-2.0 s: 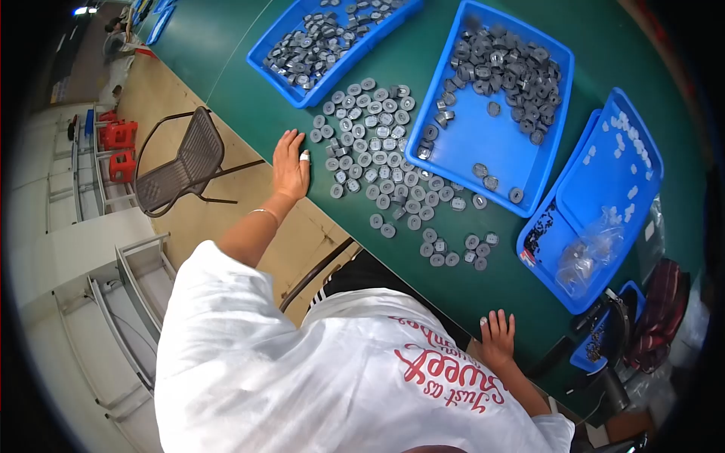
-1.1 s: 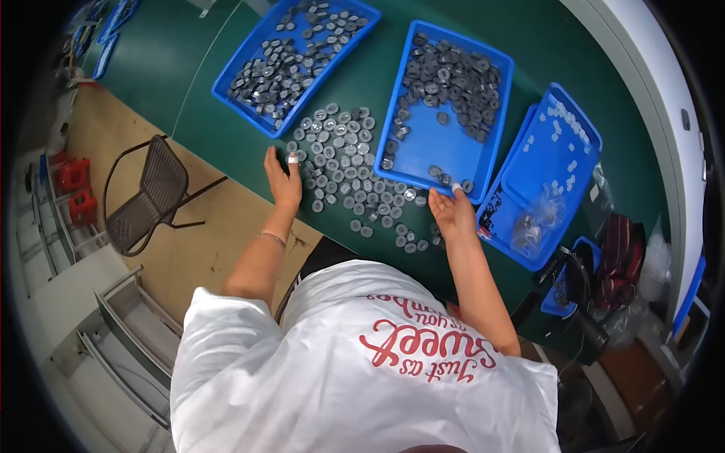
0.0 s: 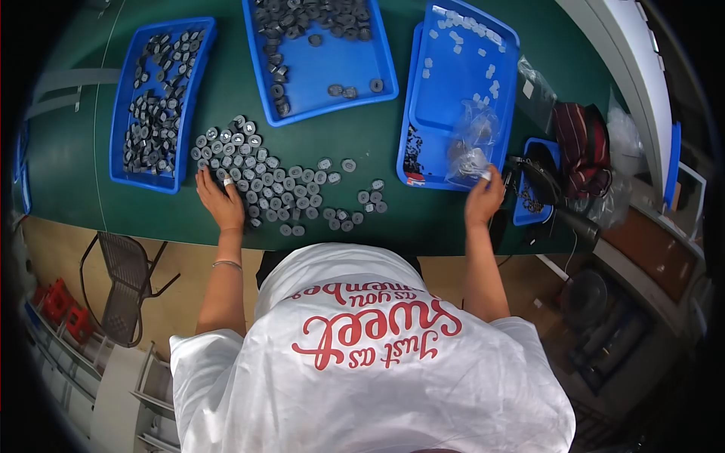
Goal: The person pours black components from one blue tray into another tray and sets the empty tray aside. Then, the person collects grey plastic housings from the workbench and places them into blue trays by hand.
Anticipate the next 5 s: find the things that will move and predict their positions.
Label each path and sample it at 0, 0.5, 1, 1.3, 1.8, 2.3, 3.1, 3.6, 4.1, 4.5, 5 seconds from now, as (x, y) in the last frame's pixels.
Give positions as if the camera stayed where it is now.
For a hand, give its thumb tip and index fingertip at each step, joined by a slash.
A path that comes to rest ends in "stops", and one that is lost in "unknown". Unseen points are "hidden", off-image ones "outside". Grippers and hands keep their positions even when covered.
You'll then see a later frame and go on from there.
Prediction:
clear plastic bag: (472, 145) (490, 170) (491, 175) (445, 174) (440, 172) (468, 186) (290, 182) (253, 192) (314, 182) (395, 189) (392, 190)
shallow blue tray with white pieces: (467, 68) (467, 68) (467, 68) (467, 68) (465, 81) (500, 104) (339, 83) (291, 74) (338, 72) (456, 123) (444, 126)
shallow blue tray with red label: (453, 113) (453, 113) (453, 113) (453, 113) (453, 113) (453, 113) (453, 113) (456, 113) (509, 168) (534, 200) (542, 198)
bunch of small black components: (412, 151) (412, 151) (412, 151) (412, 151) (412, 151) (412, 151) (412, 151) (413, 149) (477, 233) (503, 268) (468, 189)
left hand: (227, 179)/(205, 166) (227, 179)/(205, 167) (227, 179)/(205, 169) (226, 185)/(204, 171) (431, 198)/(438, 146) (460, 192)/(474, 177) (296, 146)/(297, 137) (247, 152)/(247, 143) (313, 137)/(311, 130) (419, 156)/(419, 149) (414, 154)/(410, 147)
right hand: (484, 175)/(491, 166) (527, 177)/(522, 173) (524, 182)/(524, 171) (466, 177)/(467, 163) (479, 131)/(474, 135) (517, 134)/(513, 134) (457, 190)/(447, 195) (447, 178)/(446, 174) (516, 255)/(519, 243) (542, 286)/(546, 277) (564, 270)/(571, 262)

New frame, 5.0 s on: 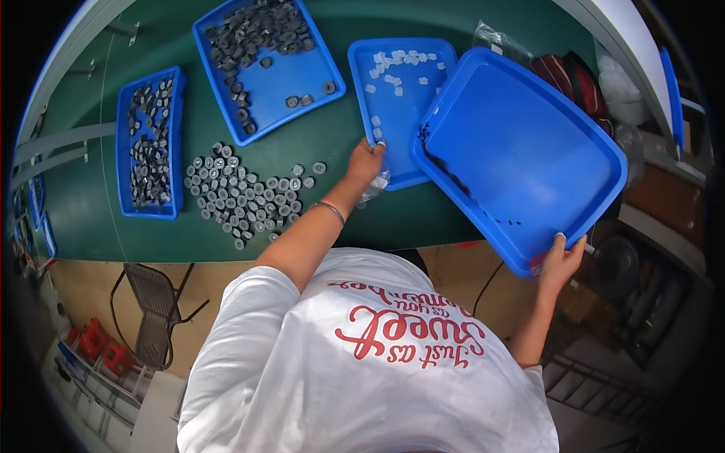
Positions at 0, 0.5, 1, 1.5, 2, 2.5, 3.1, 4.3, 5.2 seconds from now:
clear plastic bag: (374, 185) (376, 183) (376, 183) (369, 186) (364, 183) (372, 178) (369, 169) (438, 67) (438, 67)
shallow blue tray with white pieces: (406, 110) (410, 108) (408, 108) (398, 104) (404, 101) (408, 101) (410, 87) stops
shallow blue tray with red label: (521, 159) (535, 150) (518, 144) (546, 142) (675, 144) (660, 64) (657, 79) stops
bunch of small black components: (444, 168) (421, 89) (411, 74) stops
pile of grey plastic housings: (241, 195) (241, 195) (241, 195) (241, 195) (241, 195) (241, 195) (241, 195) (251, 197) (255, 169)
left hand: (381, 144)/(378, 138) (381, 144)/(377, 138) (379, 144)/(376, 137) (373, 140)/(372, 135) (376, 136)/(375, 132) (388, 133)/(385, 132) (368, 129)/(348, 124) (249, 232)/(216, 231) (303, 236)/(300, 205)
right hand: (564, 235)/(571, 224) (571, 244)/(578, 233) (559, 248)/(572, 228) (575, 248)/(593, 233) (662, 238)/(659, 225) (678, 124)/(675, 120) (464, 151)/(467, 151) (342, 226)/(339, 182) (290, 157)/(295, 126)

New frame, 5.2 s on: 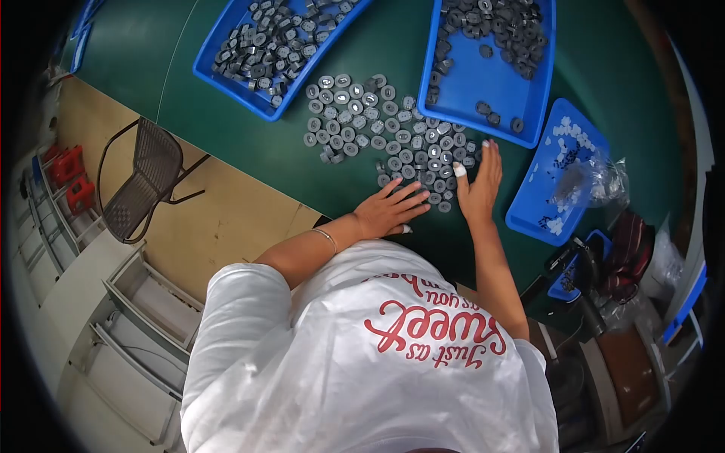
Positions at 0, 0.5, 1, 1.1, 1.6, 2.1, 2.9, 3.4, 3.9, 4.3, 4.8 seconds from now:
pile of grey plastic housings: (397, 134) (391, 139) (388, 133) (390, 133) (395, 135) (396, 135) (379, 137) (379, 141) (388, 146) (389, 148) (391, 155)
left hand: (404, 232)/(429, 209) (389, 199)/(386, 163) (365, 166)/(347, 131) (366, 175)/(350, 135) (365, 176)/(368, 148) (345, 127)/(318, 89) (334, 105)/(319, 68) (336, 108)/(323, 73) (342, 105)/(338, 68) (345, 101)/(349, 67) (351, 96)/(343, 62)
right hand: (458, 164)/(485, 142) (441, 186)/(472, 155) (427, 183)/(462, 157) (425, 182)/(461, 158) (442, 138)/(472, 132) (464, 115)/(472, 112) (375, 96)/(372, 49) (366, 96)/(341, 63) (375, 101)/(357, 68) (371, 98)/(358, 70) (372, 92)/(360, 70)

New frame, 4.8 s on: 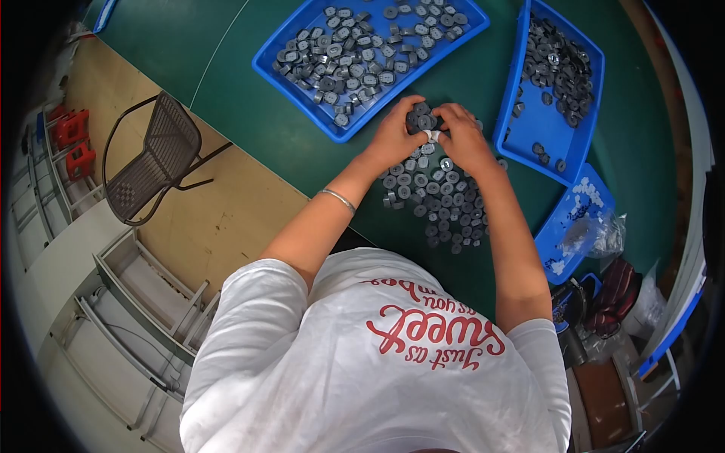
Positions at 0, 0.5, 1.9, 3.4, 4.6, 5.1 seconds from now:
handful of grey plastic housings: (420, 118) (407, 134) (373, 150) (374, 152) (370, 149) (369, 149)
left hand: (424, 136)/(422, 101) (390, 112)/(414, 110) (366, 131)/(385, 127) (371, 134)/(386, 129) (369, 132)/(382, 128) (364, 132)/(379, 129)
right hand: (441, 136)/(435, 113) (438, 122)/(444, 106) (434, 159)/(433, 123) (430, 140)/(436, 107) (444, 141)/(441, 108) (404, 151)/(397, 113)

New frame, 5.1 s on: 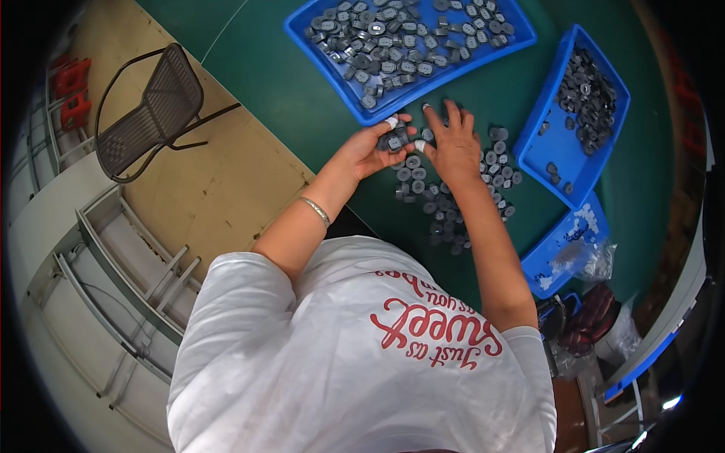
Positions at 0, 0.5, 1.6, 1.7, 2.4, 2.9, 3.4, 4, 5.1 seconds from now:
pile of grey plastic housings: (453, 193) (453, 193) (453, 193) (453, 193) (453, 193) (453, 193) (453, 193) (470, 197) (466, 194)
handful of grey plastic housings: (394, 138) (399, 143) (407, 135) (406, 135) (420, 126) (410, 134) (417, 41) hidden hidden
left hand: (393, 119)/(408, 119) (396, 123)/(415, 126) (402, 117)/(418, 119) (403, 117)/(418, 119) (404, 107)/(420, 109) (402, 110)/(418, 110) (386, 11)/(410, 13) (491, 148)/(503, 126) (468, 145)/(475, 137)
right hand: (429, 146)/(430, 107) (441, 132)/(427, 107) (429, 115)/(430, 96) (429, 116)/(431, 95) (402, 159)/(405, 126) (450, 146)/(453, 126) (462, 65)/(465, 47) (505, 184)/(512, 162) (492, 168)/(507, 148)

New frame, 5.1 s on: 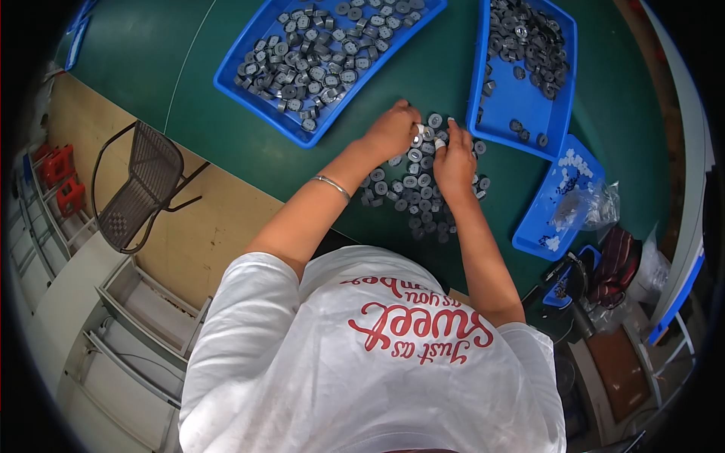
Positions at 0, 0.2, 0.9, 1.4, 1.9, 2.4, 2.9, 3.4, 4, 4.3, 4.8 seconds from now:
handful of grey plastic housings: hidden (398, 119) (384, 130) (365, 129) (370, 132) (364, 130) (355, 132) (356, 136) (359, 143) (354, 141) (363, 151)
left hand: (413, 132)/(419, 122) (402, 124)/(407, 113) (379, 97)/(402, 112) (357, 103)/(378, 109) (362, 104)/(382, 110) (354, 105)/(379, 107) (349, 111)/(365, 111) (375, 143)/(380, 123) (352, 123)/(373, 127) (340, 122)/(365, 126) (349, 128)/(374, 137)
right hand: (446, 147)/(454, 121) (444, 147)/(449, 123) (427, 135)/(420, 120) (406, 143)/(403, 124) (421, 120)/(420, 106) (440, 129)/(422, 112) (424, 123)/(410, 104) (418, 138)/(427, 124) (425, 113)/(417, 106) (432, 122)/(428, 127) (426, 156)/(412, 140)

